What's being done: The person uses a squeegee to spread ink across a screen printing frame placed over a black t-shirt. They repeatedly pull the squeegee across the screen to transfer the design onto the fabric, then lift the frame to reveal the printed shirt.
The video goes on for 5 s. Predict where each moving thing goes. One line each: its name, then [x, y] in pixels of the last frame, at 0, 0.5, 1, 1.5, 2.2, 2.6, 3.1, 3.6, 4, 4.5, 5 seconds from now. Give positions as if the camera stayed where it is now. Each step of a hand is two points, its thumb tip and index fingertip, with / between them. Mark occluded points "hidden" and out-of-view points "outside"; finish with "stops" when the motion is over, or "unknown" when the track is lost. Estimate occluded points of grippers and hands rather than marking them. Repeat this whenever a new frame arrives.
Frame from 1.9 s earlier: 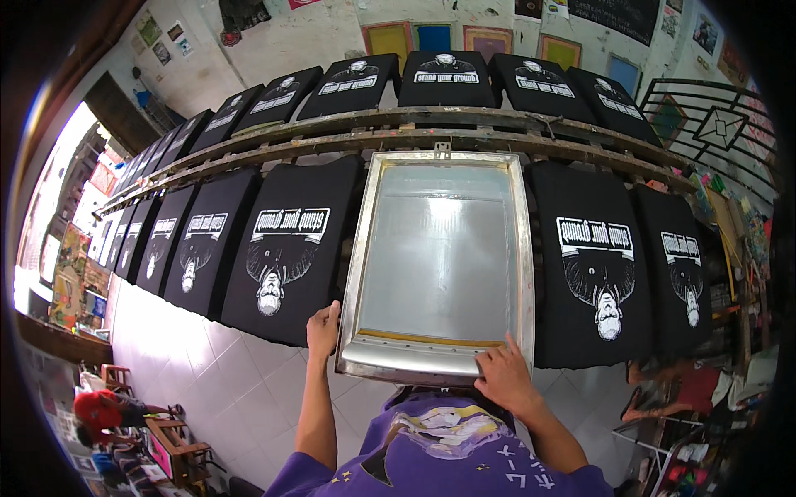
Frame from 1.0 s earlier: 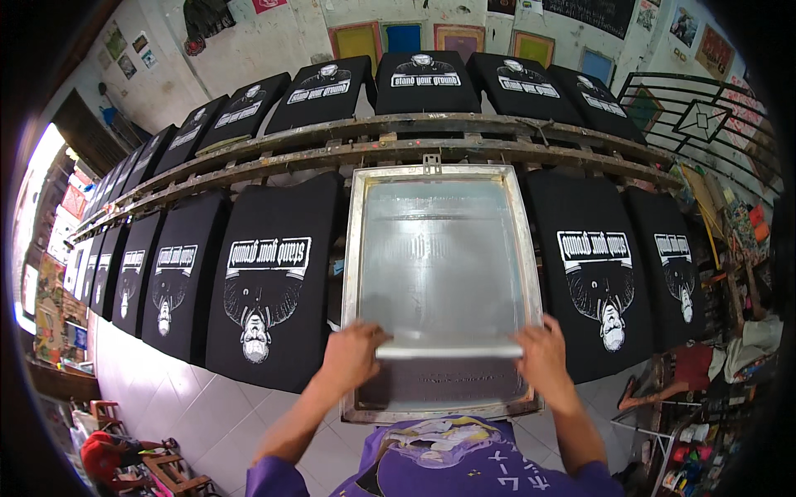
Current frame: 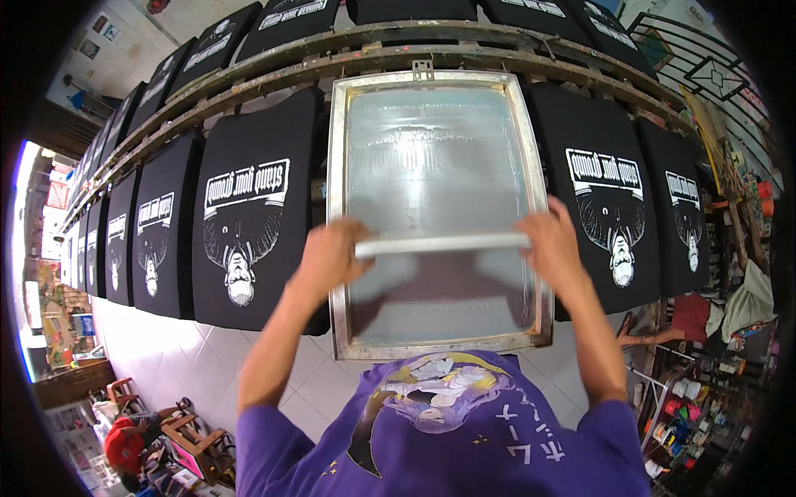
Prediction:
aluminum screen printing frame: [438, 211] [438, 211] [438, 211] [438, 211] [438, 211] [438, 211] [438, 211] [438, 211] [439, 206] [437, 199] [484, 201]
metal squeegee with yellow blade: [442, 244] [444, 334] [446, 347] [446, 350] [441, 256] [435, 160] [441, 208] [444, 338] [442, 336] [446, 329] [483, 346]
left hand: [368, 260]/[371, 235] [377, 354]/[388, 330] [378, 369]/[389, 344] [380, 375]/[390, 347] [373, 281]/[388, 252] [370, 181]/[382, 156] [359, 229]/[362, 203] [381, 370]/[396, 342] [339, 326]/[321, 316] [334, 285]/[338, 286] [387, 297]/[376, 290]
right hand: [526, 246]/[517, 228] [519, 332]/[514, 321] [519, 346]/[515, 336] [515, 350]/[511, 340] [513, 263]/[508, 249] [502, 169]/[495, 153] [523, 222]/[516, 204] [511, 351]/[503, 330] [534, 319]/[560, 293] [552, 251]/[554, 254] [594, 278]/[581, 279]

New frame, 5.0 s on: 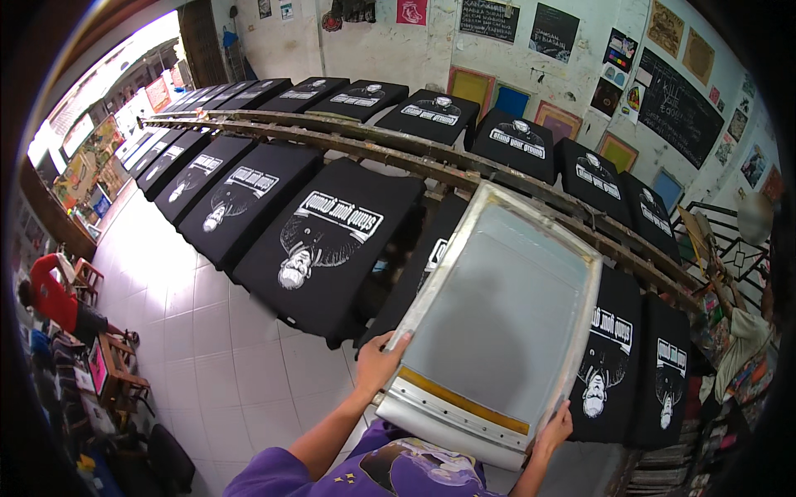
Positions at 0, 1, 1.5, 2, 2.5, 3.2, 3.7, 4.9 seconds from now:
aluminum screen printing frame: [500, 321] [579, 374] [576, 357] [574, 352] [575, 352] [573, 351] [575, 348] [579, 349]
metal squeegee with yellow blade: [455, 420] [554, 468] [566, 446] [567, 436] stops
left hand: [407, 336]/[396, 334] [522, 410]/[507, 401] [525, 393]/[512, 386] [527, 385]/[514, 379] [527, 380]/[511, 372] [521, 375]/[507, 367] stops
right hand: [568, 401]/[556, 403] [637, 437]/[624, 444] [639, 407]/[631, 412] [638, 400]/[629, 407] [630, 401]/[626, 403] [629, 402]/[632, 396] [629, 403]/[632, 397] [634, 407]/[639, 397]

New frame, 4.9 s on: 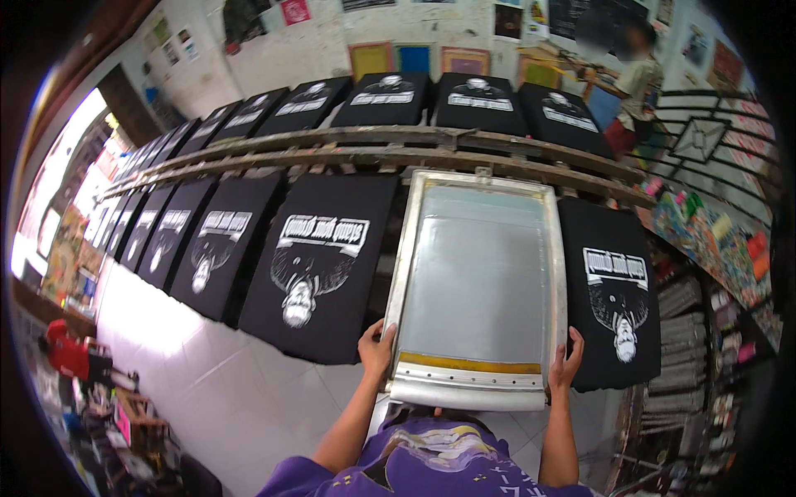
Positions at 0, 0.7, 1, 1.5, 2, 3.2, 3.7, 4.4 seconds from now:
metal squeegee with yellow blade: [468, 384] [459, 380] [469, 380] [479, 351] [486, 221] [473, 400] [471, 396] [470, 387]
left hand: [392, 326]/[384, 321] [400, 322]/[395, 314] [419, 385]/[426, 360] [415, 352]/[431, 333] [436, 227]/[442, 213] [412, 405]/[428, 384] [418, 401]/[428, 382] [417, 391]/[427, 375]
right hand: [558, 343]/[571, 329] [521, 400]/[521, 376] [526, 390]/[526, 372] [548, 360]/[539, 349] [536, 225]/[531, 220] [538, 407]/[534, 397] [533, 406]/[530, 395] [529, 399]/[528, 389]

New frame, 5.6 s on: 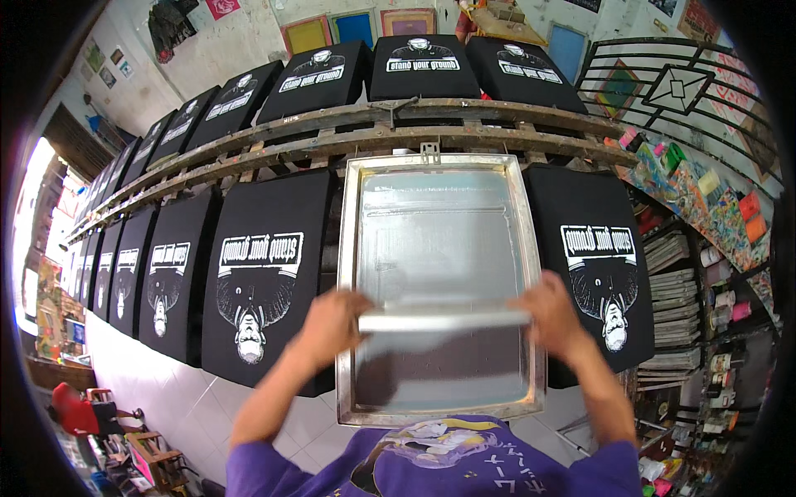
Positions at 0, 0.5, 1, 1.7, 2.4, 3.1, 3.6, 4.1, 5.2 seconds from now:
aluminum screen printing frame: [439, 283] [439, 283] [439, 283] [436, 278] [541, 341] [574, 415] [611, 388] [608, 341] [592, 274]
metal squeegee with yellow blade: [444, 319] [442, 403] [439, 403] [438, 395] [495, 453] outside [558, 477] [587, 443] [597, 375]
left hand: [365, 334]/[374, 307] [380, 426]/[394, 406] [338, 393]/[338, 393] [335, 349]/[340, 348] [429, 412]/[416, 391] [471, 463]/[461, 443] [530, 441]/[517, 424] [540, 420]/[527, 408] [534, 348]/[519, 341]
right hand: [528, 323]/[512, 303] [506, 417]/[500, 398] [526, 391]/[548, 365] [547, 318]/[535, 317] [619, 412]/[602, 406] [616, 480]/[610, 470] [659, 449]/[645, 440] [672, 382]/[657, 377] [660, 301]/[650, 315]

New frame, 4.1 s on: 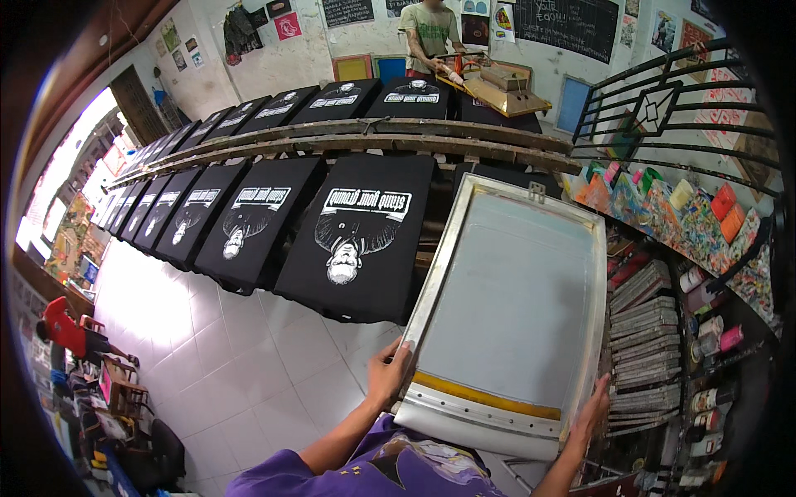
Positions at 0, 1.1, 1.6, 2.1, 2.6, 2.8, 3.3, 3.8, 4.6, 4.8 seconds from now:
aluminum screen printing frame: [514, 308] [510, 250] stops
metal squeegee with yellow blade: [480, 417] [504, 347] [500, 349] [503, 340] [510, 323] [508, 325] [516, 316] [515, 199] [509, 351] [508, 347]
left hand: [407, 343]/[405, 338] [427, 291]/[420, 289] [425, 292]/[414, 290] [418, 288]/[412, 281] [470, 329]/[472, 304] [459, 327]/[465, 310] [460, 312]/[472, 296] [469, 197]/[476, 191] [455, 349]/[471, 327] [455, 349]/[472, 327]
right hand: [607, 376]/[594, 376] [595, 289]/[587, 308] [585, 296]/[584, 300] [546, 357]/[549, 342] [555, 333]/[555, 309] [561, 333]/[560, 317] [571, 320]/[567, 310] [552, 213]/[553, 204] [568, 359]/[564, 343] [568, 355]/[563, 341]

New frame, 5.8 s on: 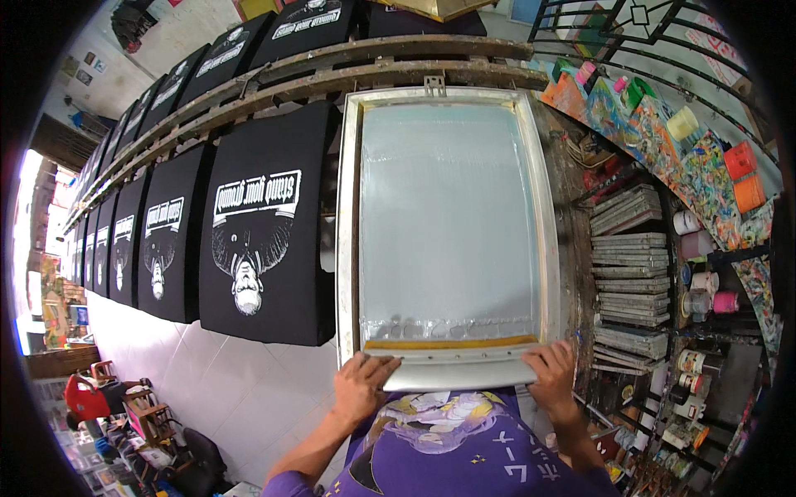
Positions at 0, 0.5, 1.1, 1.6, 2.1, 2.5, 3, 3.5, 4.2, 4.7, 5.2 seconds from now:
aluminum screen printing frame: [448, 229] [448, 229] [448, 229] [448, 229] [448, 229] [448, 229] [445, 218] [445, 214] [282, 302] [250, 429] [228, 462]
metal squeegee with yellow blade: [456, 365] [454, 363] [452, 265] [443, 122] [451, 352] [451, 353] [451, 344] [452, 336] [367, 431] [375, 484] [345, 489]
left hand: [385, 380]/[399, 358] [385, 376]/[398, 359] [385, 273]/[396, 258] [381, 146]/[372, 127] [378, 371]/[393, 346] [398, 389]/[400, 349] [342, 319]/[348, 328] [344, 283]/[345, 291] [229, 433]/[243, 417] outside outside
right hand: [529, 368]/[526, 357] [523, 369]/[522, 358] [528, 273]/[519, 260] [508, 143]/[507, 123] [527, 358]/[518, 343] [509, 379]/[508, 352] [551, 294]/[556, 292] [558, 254]/[546, 257] [420, 321]/[431, 301] [325, 401]/[334, 368] [259, 439]/[266, 408]

